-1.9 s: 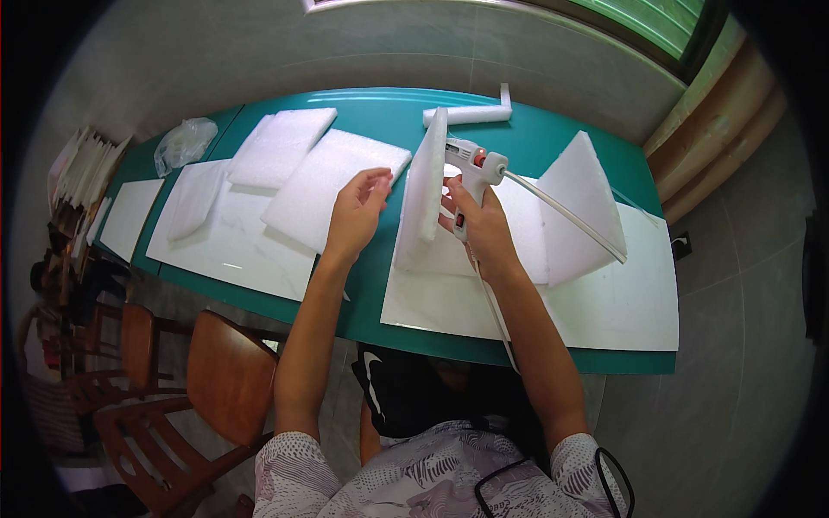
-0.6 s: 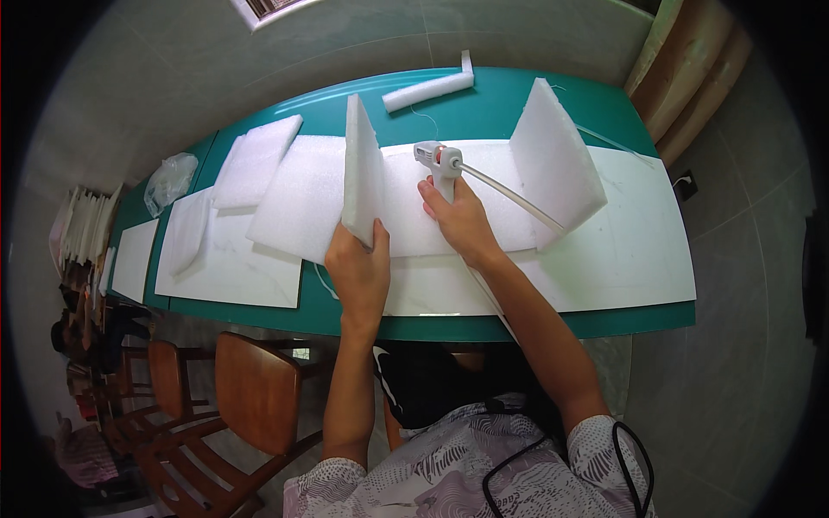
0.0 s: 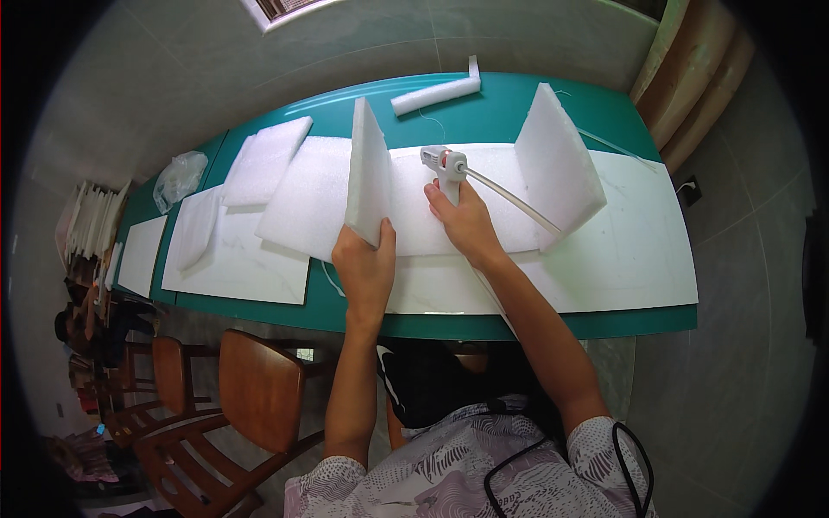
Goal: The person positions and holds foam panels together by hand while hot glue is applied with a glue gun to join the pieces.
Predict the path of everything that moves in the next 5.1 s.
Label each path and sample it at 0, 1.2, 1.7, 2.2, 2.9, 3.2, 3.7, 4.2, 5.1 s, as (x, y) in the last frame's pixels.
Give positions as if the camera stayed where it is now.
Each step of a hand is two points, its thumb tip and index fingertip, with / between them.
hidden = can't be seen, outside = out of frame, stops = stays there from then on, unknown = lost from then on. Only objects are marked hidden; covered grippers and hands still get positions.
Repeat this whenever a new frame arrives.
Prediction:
white hot glue gun: (446, 166) (489, 206) (712, 233) (601, 161) (601, 170) (607, 172) (636, 213) stops
white foam panel: (368, 175) (366, 179) (365, 179) (375, 172) (368, 174) (377, 179) (387, 185) (399, 185) (376, 190)
L-shaped white foam assembly: (508, 199) (508, 199) (508, 199) (508, 199) (506, 197) (509, 201) (532, 221) stops
left hand: (387, 220)/(372, 219) (389, 229)/(379, 226) (388, 228)/(380, 229) (392, 226)/(377, 212) (388, 222)/(380, 219) (394, 230)/(387, 227) (406, 237)/(405, 244) (408, 242)/(404, 265) (407, 248)/(391, 241)
right hand: (427, 189)/(434, 189) (475, 235)/(478, 224) (681, 239)/(677, 226) (578, 169)/(572, 162) (572, 173)/(567, 170) (572, 181)/(568, 176) (597, 224)/(595, 213) (593, 230)/(595, 217) (603, 228)/(603, 213)

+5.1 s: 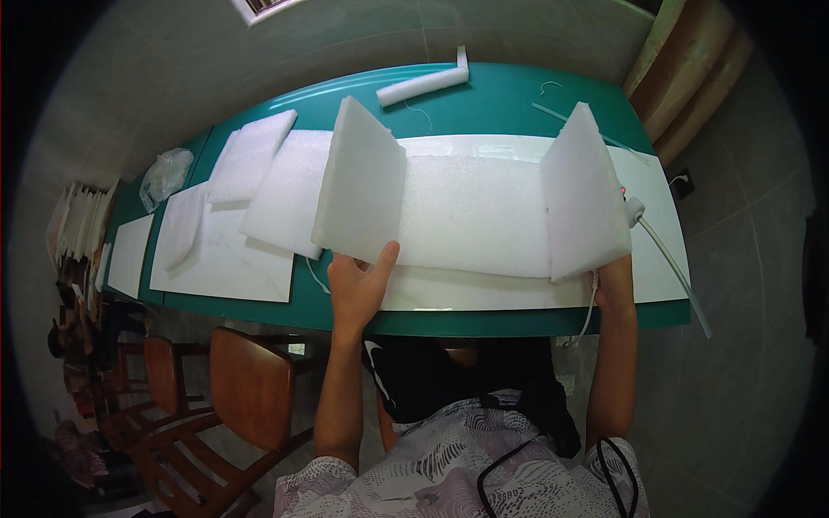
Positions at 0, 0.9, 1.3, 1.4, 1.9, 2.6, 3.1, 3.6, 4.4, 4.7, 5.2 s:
white hot glue gun: (633, 210) (646, 206) (646, 206) (644, 204) (648, 202) (637, 190) (646, 196) (643, 195) (637, 197) (637, 202) (631, 197)
white foam panel: (360, 184) (373, 180) (383, 178) (387, 177) (391, 179) (433, 192) (433, 192) (424, 171) (356, 177) (359, 181) (368, 178)
left hand: (392, 243)/(376, 236) (372, 236)/(330, 194) (384, 239)/(342, 193) (390, 239)/(343, 194) (387, 247)/(328, 200) (268, 206)/(242, 195) (449, 246)/(440, 196) (426, 230)/(427, 191) (326, 202)/(312, 176) (338, 213)/(326, 183) (352, 215)/(342, 182)
right hand: (594, 221)/(594, 206) (628, 212)/(621, 204) (626, 213)/(619, 204) (626, 212)/(616, 205) (628, 215)/(626, 202) (619, 206)/(618, 194) (623, 208)/(618, 197) (622, 209)/(613, 200) (615, 213)/(610, 204) (616, 214)/(609, 206) (600, 225)/(610, 180)

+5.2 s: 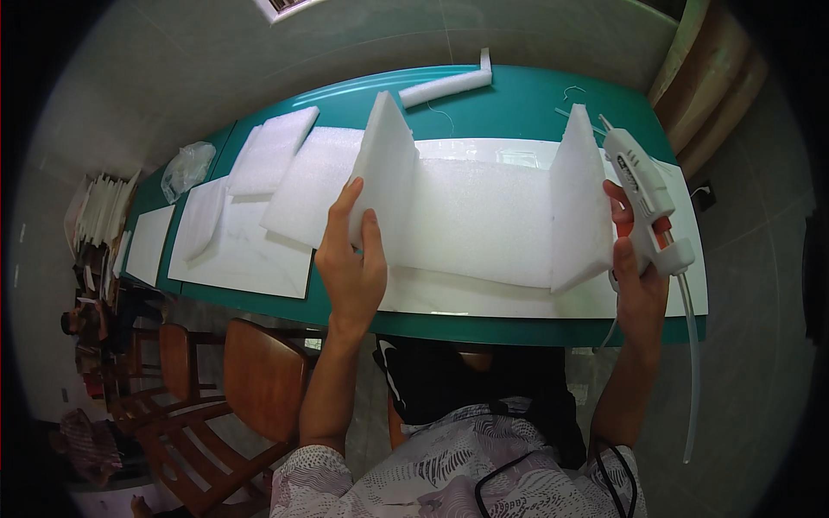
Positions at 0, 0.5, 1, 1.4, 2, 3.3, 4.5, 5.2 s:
white hot glue gun: (648, 207) (632, 197) (634, 195) (626, 193) (637, 196) (662, 191) (652, 205) (700, 261)
white foam panel: (385, 179) (282, 151) (379, 175) (275, 138) (379, 174) (412, 165) (378, 172) (410, 183)
L-shaped white foam assembly: (530, 224) (528, 224) (527, 225) (527, 224) (529, 225) (531, 220) (529, 221) (546, 216)
left hand: (366, 215)/(357, 182) (242, 197)/(216, 174) (360, 206)/(347, 174) (245, 187)/(223, 162) (358, 206)/(345, 175) (408, 224)/(394, 234) (396, 239)/(378, 230) (438, 251)/(414, 239)
right hand: (615, 236)/(628, 189) (603, 226)/(614, 180) (602, 224)/(613, 181) (596, 225)/(607, 178) (609, 225)/(615, 183) (631, 219)/(634, 184) (619, 230)/(620, 200) (678, 274)/(673, 251)

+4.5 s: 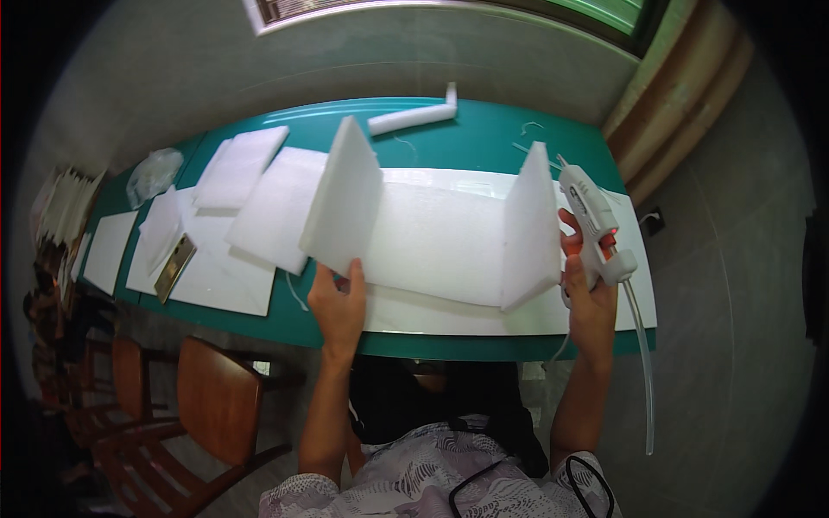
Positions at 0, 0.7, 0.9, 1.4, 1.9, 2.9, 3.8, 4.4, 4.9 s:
white hot glue gun: (596, 231) (642, 277) (641, 282) (625, 293) (615, 219) stops
white foam panel: (343, 197) (372, 210) (368, 211) (370, 210) (368, 210) (373, 211) (366, 204) (365, 193) (354, 187)
left hand: (358, 261)/(341, 252) (397, 274)/(375, 262) (396, 274)/(374, 262) (395, 276)/(373, 261) (394, 273)/(374, 261) (398, 275)/(377, 263) (394, 262)/(376, 251) (391, 243)/(366, 222) (382, 234)/(355, 218)
right hand: (566, 253)/(567, 227) (621, 289)/(616, 271) (621, 297)/(619, 275) (600, 309)/(597, 290) (605, 345)/(603, 308) (544, 350)/(552, 342) (533, 336)/(542, 324) (532, 321)/(538, 306) (516, 318)/(525, 303)

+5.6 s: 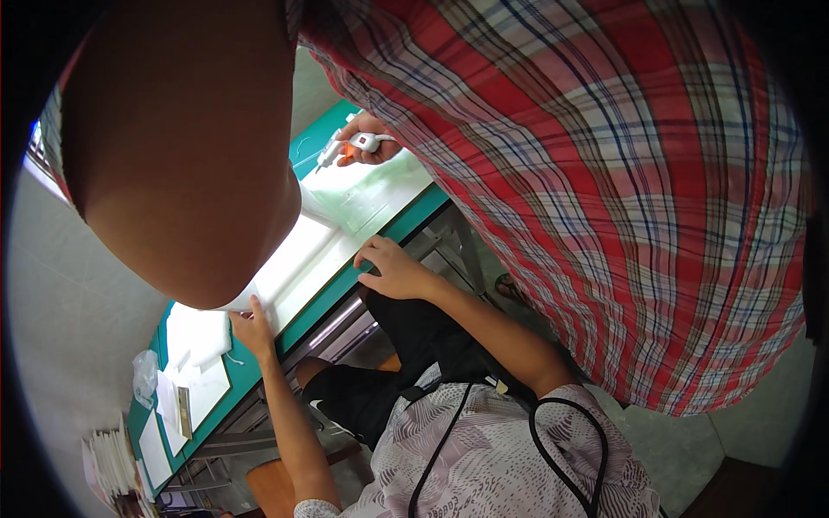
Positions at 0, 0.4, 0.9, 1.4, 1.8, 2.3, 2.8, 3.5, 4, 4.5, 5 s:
white foam panel: (241, 299) (224, 301) (218, 285) (221, 282) (226, 276) (222, 276) (229, 281) (234, 284) (229, 288) stops
left hand: (252, 295)/(240, 300) (253, 293)/(239, 295) (254, 291)/(240, 292) (254, 292)/(240, 293) (253, 293)/(240, 295) (256, 295)/(244, 297) (263, 298)/(253, 298) (269, 310)/(260, 312) (262, 318)/(254, 320) stops
right hand: (362, 279)/(361, 266) (365, 277)/(362, 262) (367, 277)/(363, 261) (366, 278)/(362, 262) (366, 279)/(360, 263) (369, 280)/(363, 265) (374, 289)/(366, 272) (384, 304)/(378, 287) (384, 316)/(374, 298) stops

